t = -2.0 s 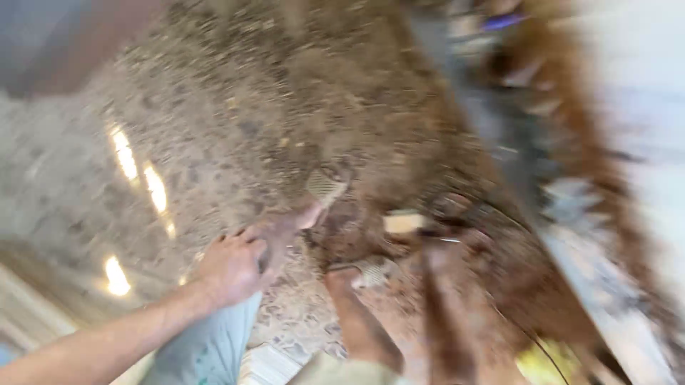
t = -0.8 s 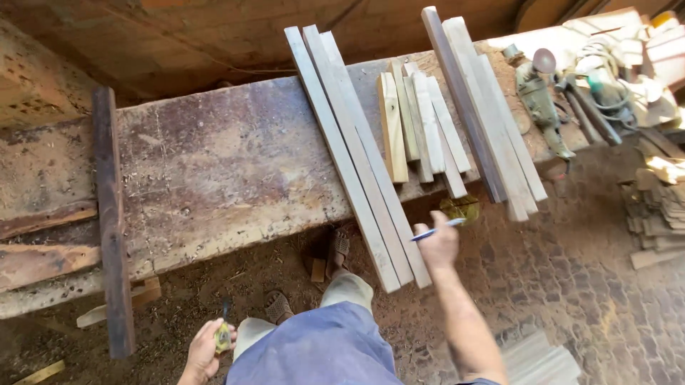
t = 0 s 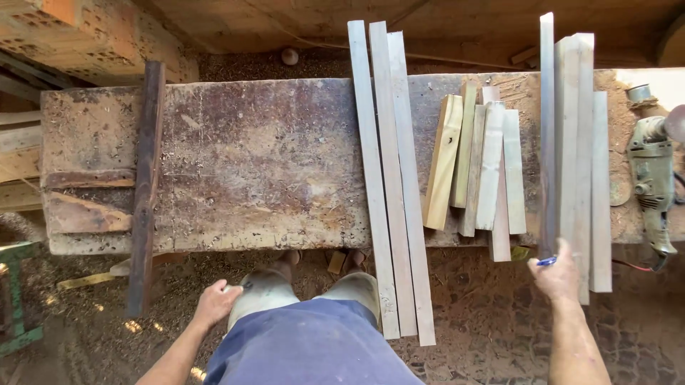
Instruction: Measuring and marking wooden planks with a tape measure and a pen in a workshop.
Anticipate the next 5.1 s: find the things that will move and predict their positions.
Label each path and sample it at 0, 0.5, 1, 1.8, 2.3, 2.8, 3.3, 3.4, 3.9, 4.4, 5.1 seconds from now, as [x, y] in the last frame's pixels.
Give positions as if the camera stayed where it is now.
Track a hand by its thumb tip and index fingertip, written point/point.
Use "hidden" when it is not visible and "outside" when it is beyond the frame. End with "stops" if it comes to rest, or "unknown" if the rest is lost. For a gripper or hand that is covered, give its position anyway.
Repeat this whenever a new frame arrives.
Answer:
blue pen: [547, 261] [381, 331] [273, 282] [388, 200] [431, 190] [399, 221] [392, 219] [394, 218] [401, 225] [404, 220] [411, 219]
dark brown wooden plank: [547, 139] [367, 167] [161, 121] [231, 168] [199, 179] [218, 159] [251, 149] [251, 147] [259, 143] [259, 140] [268, 144]
long pale grey plank: [372, 180] [372, 180] [372, 180] [372, 180] [372, 180] [390, 194] [387, 173] [385, 172] [391, 186] [396, 187] [403, 170]
pair of long pale planks: [399, 182] [399, 182] [399, 182] [390, 162] [437, 167] [438, 174] stops
left hand: [240, 290]/[228, 291] [97, 195]/[91, 207] [123, 163]/[120, 164] [229, 209]/[212, 218] [211, 201]/[195, 195] [230, 179]/[218, 173] [250, 165]/[247, 160] [251, 164]/[249, 159] [263, 158]/[266, 160] [255, 153]/[256, 155] [249, 163]/[250, 157]
right hand: [537, 264]/[562, 238] [364, 317]/[391, 291] [259, 279]/[274, 249] [374, 195]/[392, 178] [426, 179]/[428, 169] [383, 221]/[402, 199] [379, 218]/[400, 198] [381, 218]/[402, 198] [385, 223]/[407, 203] [387, 216]/[408, 197] [395, 218]/[416, 197]

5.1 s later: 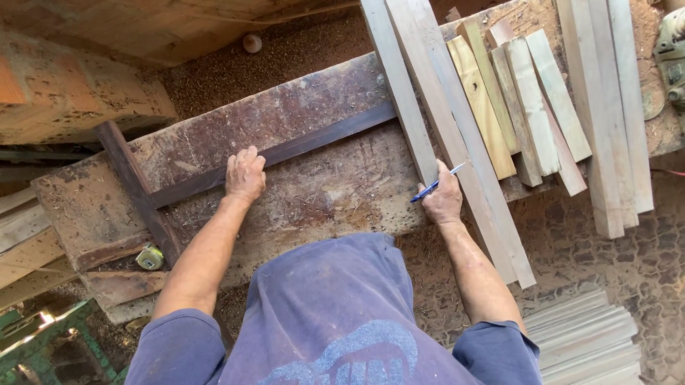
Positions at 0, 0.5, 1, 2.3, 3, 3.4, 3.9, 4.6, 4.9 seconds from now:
blue pen: [437, 183] [440, 180] [434, 174] [611, 170] [601, 171] [617, 161] [524, 160] [508, 167] [512, 166]
dark brown wooden plank: [273, 156] [272, 152] [273, 158] [283, 144] stops
long pale grey plank: [417, 139] [425, 149] [420, 144] [442, 139] stops
left hand: [260, 172]/[259, 165] [251, 166]/[252, 164] [242, 176]/[245, 175] [309, 261]/[290, 260] [317, 264]/[307, 272] [320, 272]/[309, 278] [336, 273]/[324, 278] [319, 270]/[309, 278] [319, 270]/[309, 274]
right hand: [419, 186]/[437, 160] [422, 182]/[440, 157] [416, 183]/[436, 155] [581, 167]/[617, 153] [585, 166]/[613, 155] [600, 155]/[620, 144] [506, 158]/[520, 139] [488, 166]/[503, 145] [500, 164]/[511, 146]

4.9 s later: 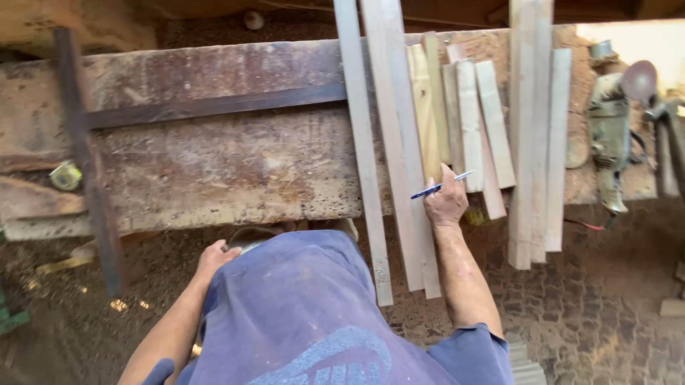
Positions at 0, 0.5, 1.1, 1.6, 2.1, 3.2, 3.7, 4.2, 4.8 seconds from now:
blue pen: [441, 185] [511, 214] [451, 200] [559, 211] [582, 233] [270, 232] [291, 230] [311, 217] [305, 208]
medium-length pale plank: [558, 150] [558, 150] [558, 150] [559, 122] [580, 144] [171, 135] [168, 172] [206, 159] [209, 149]
left hand: [240, 251]/[230, 254] [240, 251]/[227, 258] [257, 244]/[244, 247] [235, 253]/[224, 264] [250, 250]/[240, 251] [187, 160]/[178, 157] [182, 188]/[170, 187] [216, 170]/[202, 167] [223, 162]/[206, 162]
right hand: [431, 181]/[443, 166] [502, 200]/[518, 195] [440, 188]/[453, 179] [545, 194]/[571, 198] [561, 222]/[578, 226] [252, 233]/[262, 209] [272, 232]/[286, 213] [291, 222]/[300, 203] [288, 216]/[293, 196]

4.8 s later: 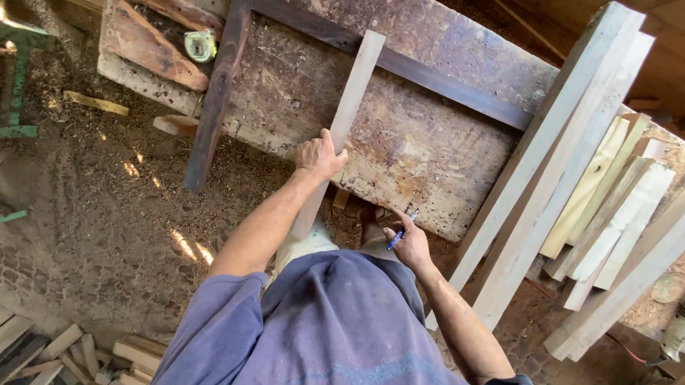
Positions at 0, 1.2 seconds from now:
blue pen: [401, 232] [328, 246]
medium-length pale plank: [338, 134] [326, 150]
left hand: [345, 152]/[325, 141] [275, 128]/[257, 127]
right hand: [383, 232]/[392, 213] [314, 235]/[331, 229]

